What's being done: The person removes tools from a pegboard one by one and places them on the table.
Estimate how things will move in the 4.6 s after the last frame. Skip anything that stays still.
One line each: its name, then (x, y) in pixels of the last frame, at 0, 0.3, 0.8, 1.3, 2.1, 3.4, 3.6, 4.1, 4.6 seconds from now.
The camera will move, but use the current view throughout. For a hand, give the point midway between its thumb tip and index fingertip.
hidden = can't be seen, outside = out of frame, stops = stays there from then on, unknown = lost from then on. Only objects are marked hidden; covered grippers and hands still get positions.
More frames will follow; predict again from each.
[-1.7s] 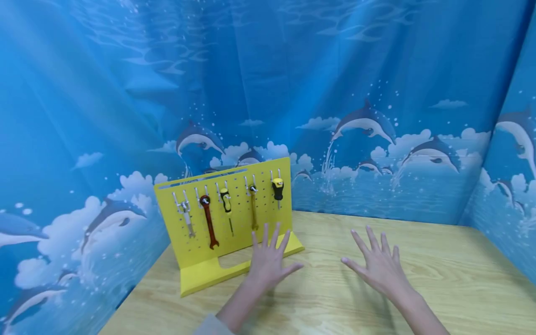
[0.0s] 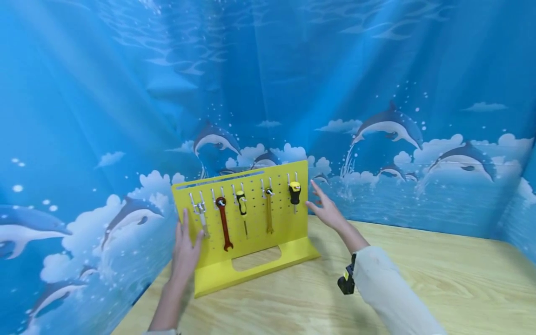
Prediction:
yellow pegboard stand: (249, 228) (248, 228) (252, 228) (258, 230) (273, 232) (297, 239) (301, 240) (305, 242) (305, 242)
small silver wrench: (204, 220) (204, 220) (206, 221) (211, 221) (223, 221) (245, 221) (247, 222) (252, 223) (252, 222)
red combination wrench: (224, 224) (224, 224) (226, 226) (231, 228) (243, 229) (264, 231) (267, 232) (272, 233) (271, 232)
slim yellow and black screwdriver: (243, 207) (243, 208) (246, 211) (250, 215) (263, 217) (286, 221) (288, 221) (293, 223) (293, 223)
left hand: (192, 219) (191, 222) (192, 223) (198, 223) (211, 222) (234, 221) (236, 221) (241, 222) (241, 222)
right hand: (307, 190) (301, 192) (310, 203) (317, 210) (333, 217) (363, 228) (366, 230) (373, 233) (374, 233)

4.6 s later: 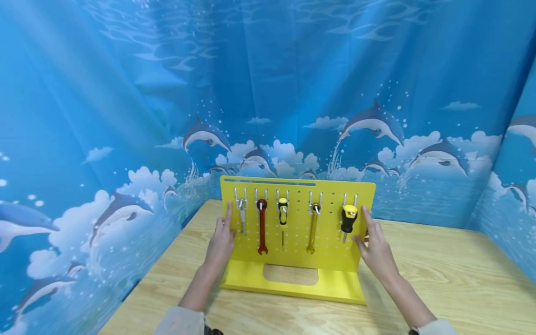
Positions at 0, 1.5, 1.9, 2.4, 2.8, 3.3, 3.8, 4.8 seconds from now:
small silver wrench: (243, 217) (242, 215) (244, 216) (247, 221) (246, 225) (247, 229) (276, 236) (350, 262)
left hand: (232, 217) (242, 212) (242, 211) (243, 213) (241, 215) (243, 218) (272, 224) (346, 251)
right hand: (359, 225) (268, 232) (256, 233) (251, 235) (250, 239) (251, 244) (279, 249) (352, 274)

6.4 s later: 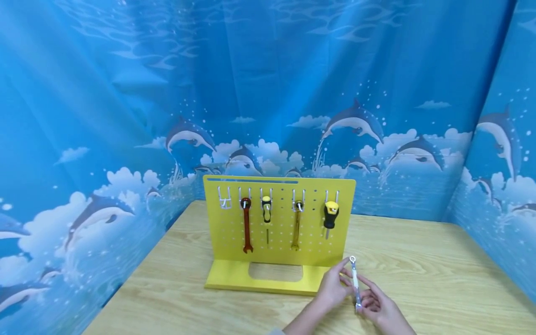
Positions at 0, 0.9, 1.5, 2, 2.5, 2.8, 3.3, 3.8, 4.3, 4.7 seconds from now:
left hand: (352, 274) (351, 281) (352, 285) (353, 287) (354, 289) (354, 288) (353, 285) (351, 287) (351, 288) (350, 280)

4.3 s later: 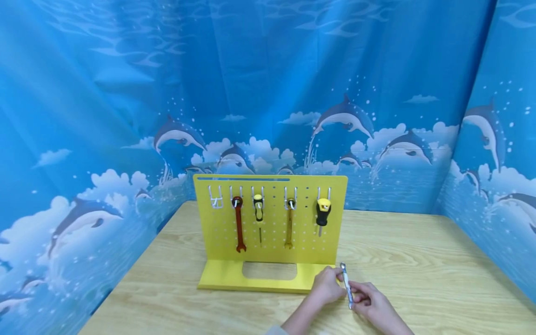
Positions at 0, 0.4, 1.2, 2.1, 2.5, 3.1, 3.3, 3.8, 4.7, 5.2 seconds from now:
red combination wrench: (239, 224) (239, 224) (239, 224) (246, 231) (246, 234) (247, 240) (250, 242) (270, 248) (319, 261) (342, 269)
left hand: (344, 283) (344, 275) (261, 234) (239, 219) (238, 215) (238, 220) (240, 221) (261, 226) (312, 238) (336, 245)
right hand: (349, 294) (352, 285) (273, 255) (248, 252) (249, 256) (252, 263) (255, 267) (274, 272) (323, 283) (346, 290)

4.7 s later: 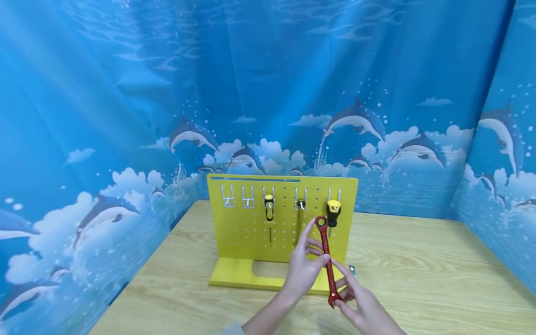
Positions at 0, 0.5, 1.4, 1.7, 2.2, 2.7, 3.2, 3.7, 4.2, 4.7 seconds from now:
red combination wrench: (328, 262) (351, 270) (370, 276) (370, 281) (369, 285) (369, 288) stops
left hand: (322, 238) (345, 246) (362, 251) (361, 256) (358, 262) (359, 267) (359, 269) stops
right hand: (332, 283) (355, 291) (373, 299) (374, 302) (374, 305) (373, 307) (371, 306) (374, 310) stops

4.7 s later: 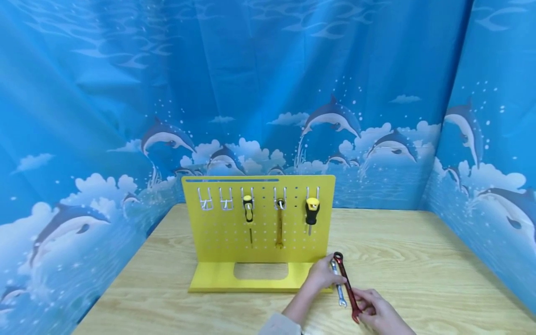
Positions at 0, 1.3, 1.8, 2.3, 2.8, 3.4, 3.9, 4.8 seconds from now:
slim yellow and black screwdriver: (249, 214) (249, 214) (249, 214) (249, 214) (249, 214) (251, 216) (252, 220) (270, 225)
left hand: (339, 268) (340, 265) (332, 259) (287, 242) (247, 222) (249, 212) (248, 215) (267, 220)
right hand: (355, 305) (354, 301) (352, 286) (309, 263) (266, 246) (253, 250) (254, 257) (271, 265)

